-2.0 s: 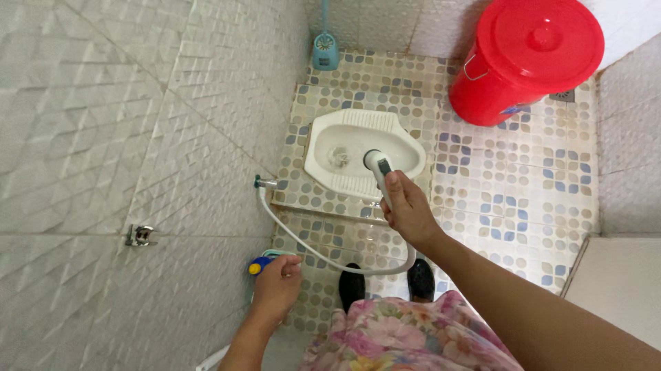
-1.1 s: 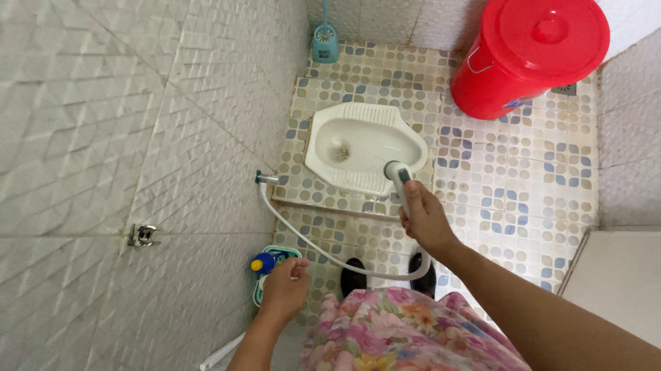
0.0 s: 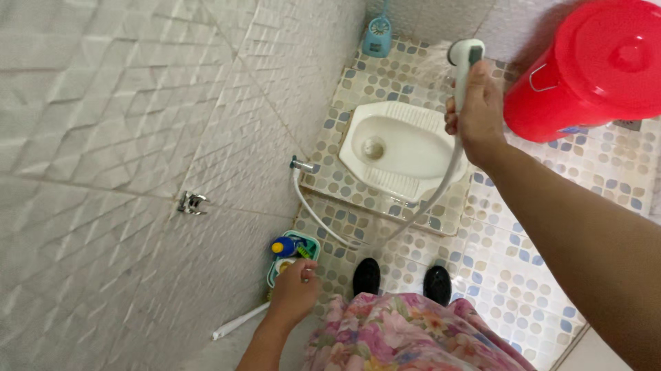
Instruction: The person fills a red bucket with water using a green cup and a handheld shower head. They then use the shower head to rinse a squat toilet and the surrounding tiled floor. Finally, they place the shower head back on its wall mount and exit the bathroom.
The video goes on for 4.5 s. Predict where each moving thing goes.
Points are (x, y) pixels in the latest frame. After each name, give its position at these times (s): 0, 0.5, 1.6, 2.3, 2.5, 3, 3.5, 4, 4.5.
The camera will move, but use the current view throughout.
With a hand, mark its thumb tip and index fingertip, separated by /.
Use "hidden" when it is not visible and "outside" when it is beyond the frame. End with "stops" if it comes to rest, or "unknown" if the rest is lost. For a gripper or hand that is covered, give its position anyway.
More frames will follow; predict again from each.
white handheld sprayer with hose: (466, 72) (495, 78) (547, 250) outside outside outside (587, 191) (416, 179) (490, 299)
left hand: (312, 278)/(312, 266) (308, 277)/(308, 265) (373, 234)/(377, 228) (444, 251)/(447, 241) (449, 253)/(452, 243) (449, 255)/(453, 245) (402, 251)/(406, 243) (332, 230)/(337, 221) (349, 215)/(355, 214)
right hand: (483, 64)/(452, 87) (509, 66)/(478, 91) (569, 261)/(530, 262) outside outside outside (604, 199)/(561, 208) (428, 187)/(409, 205) (495, 306)/(468, 302)

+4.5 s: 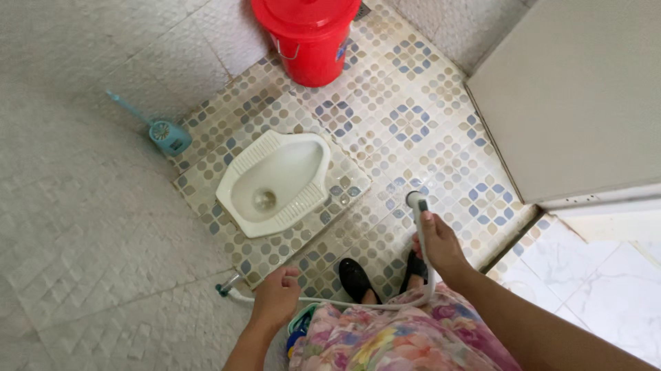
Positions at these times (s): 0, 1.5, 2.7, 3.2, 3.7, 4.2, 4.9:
white handheld sprayer with hose: (419, 212) (626, 229) (523, 219) (549, 108) outside outside outside
left hand: (291, 281)/(294, 274) (326, 259)/(328, 249) (320, 262)/(323, 252) (321, 256)/(322, 245) (358, 203)/(357, 195) (383, 147)/(378, 141) (401, 68)/(399, 80)
right hand: (425, 215)/(414, 229) (651, 229)/(620, 230) (543, 213)/(513, 221) (566, 100)/(536, 112) outside/(528, 1) outside outside

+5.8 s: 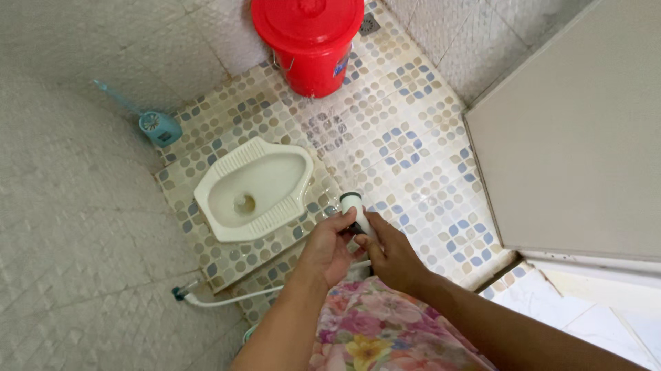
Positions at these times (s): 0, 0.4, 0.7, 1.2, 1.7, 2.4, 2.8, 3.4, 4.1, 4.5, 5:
white handheld sprayer with hose: (357, 216) (356, 240) (332, 250) (274, 272) (207, 302) (149, 242) (156, 188) (163, 135) (219, 137) (287, 161) (295, 236)
left hand: (353, 207)/(357, 210) (344, 229)/(352, 230) (324, 238)/(327, 243) (264, 264)/(271, 270) (193, 296)/(203, 298) (137, 241)/(148, 238) (144, 182)/(161, 180) (149, 127)/(165, 129) (208, 128)/(223, 131) (256, 178)/(263, 175) (232, 243)/(235, 239)
right hand: (360, 234)/(359, 214) (348, 258)/(357, 242) (329, 265)/(333, 253) (274, 290)/(278, 280) (212, 313)/(208, 294) (155, 258)/(155, 246) (162, 206)/(163, 195) (171, 154)/(176, 144) (229, 157)/(228, 145) (284, 174)/(292, 176) (293, 245)/(298, 253)

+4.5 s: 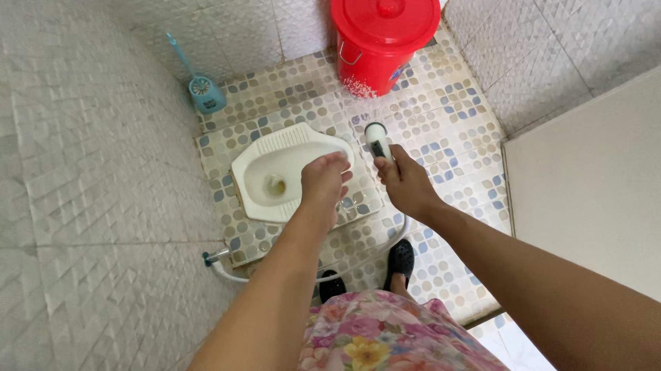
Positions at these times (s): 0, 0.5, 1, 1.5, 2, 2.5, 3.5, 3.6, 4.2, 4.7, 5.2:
white handheld sprayer with hose: (380, 147) (363, 223) (271, 285) (253, 268) (290, 265) (279, 249) outside outside outside (391, 348) (341, 309)
left hand: (343, 158)/(346, 157) (293, 218)/(294, 215) (233, 260)/(241, 258) (203, 254)/(201, 261) (206, 274)/(213, 270) (215, 306)/(222, 299) outside outside outside (425, 351)/(419, 343) (443, 344)/(434, 337)
right hand: (377, 159)/(378, 163) (362, 231)/(360, 240) (275, 276)/(278, 299) (257, 261)/(250, 280) (292, 255)/(290, 274) (281, 234)/(283, 258) outside outside outside (385, 346)/(402, 330) (338, 310)/(356, 307)

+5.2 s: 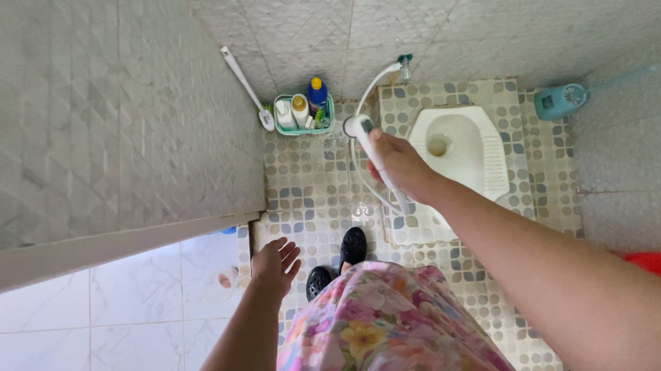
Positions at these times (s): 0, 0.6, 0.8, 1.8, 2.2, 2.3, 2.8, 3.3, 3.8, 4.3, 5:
white handheld sprayer with hose: (369, 142) (329, 161) (316, 183) (330, 214) (376, 108) (380, 126) (405, 167) (434, 157) (446, 275) (385, 369) (285, 293)
left hand: (280, 244)/(284, 241) (266, 257)/(269, 254) (264, 260)/(268, 257) (253, 271)/(257, 266) (260, 271)/(264, 267) (261, 269)/(265, 264) (270, 240)/(274, 237) (284, 192)/(285, 195) (327, 106)/(327, 109) (384, 166)/(380, 167) (426, 161)/(424, 163)
right hand: (373, 137)/(361, 160) (338, 150)/(334, 180) (321, 174)/(319, 201) (334, 206)/(331, 222) (385, 101)/(368, 119) (390, 116)/(372, 132) (410, 158)/(398, 174) (447, 150)/(422, 159) (465, 281)/(441, 269) outside/(382, 361) (279, 313)/(283, 297)

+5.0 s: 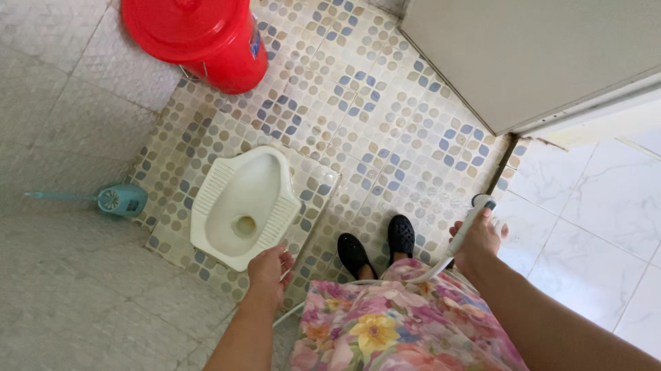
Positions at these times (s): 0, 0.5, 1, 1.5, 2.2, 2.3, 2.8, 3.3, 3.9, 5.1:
white handheld sprayer with hose: (472, 217) (553, 165) (621, 88) (615, 65) outside outside (525, 3) (405, 152) (385, 123) (233, 83)
left hand: (281, 249)/(283, 247) (305, 247)/(306, 248) (309, 241)/(310, 242) (299, 243)/(301, 244) (298, 232)/(301, 236) (297, 233)/(301, 236) (294, 241)/(296, 241) (289, 256)/(289, 258) (276, 255)/(280, 258) (281, 236)/(282, 232)
right hand: (490, 209)/(475, 214) (560, 162)/(541, 175) (643, 85)/(608, 91) (642, 58)/(594, 69) outside outside outside/(503, 12) (420, 137)/(398, 155) (400, 106)/(380, 125) (234, 67)/(241, 96)

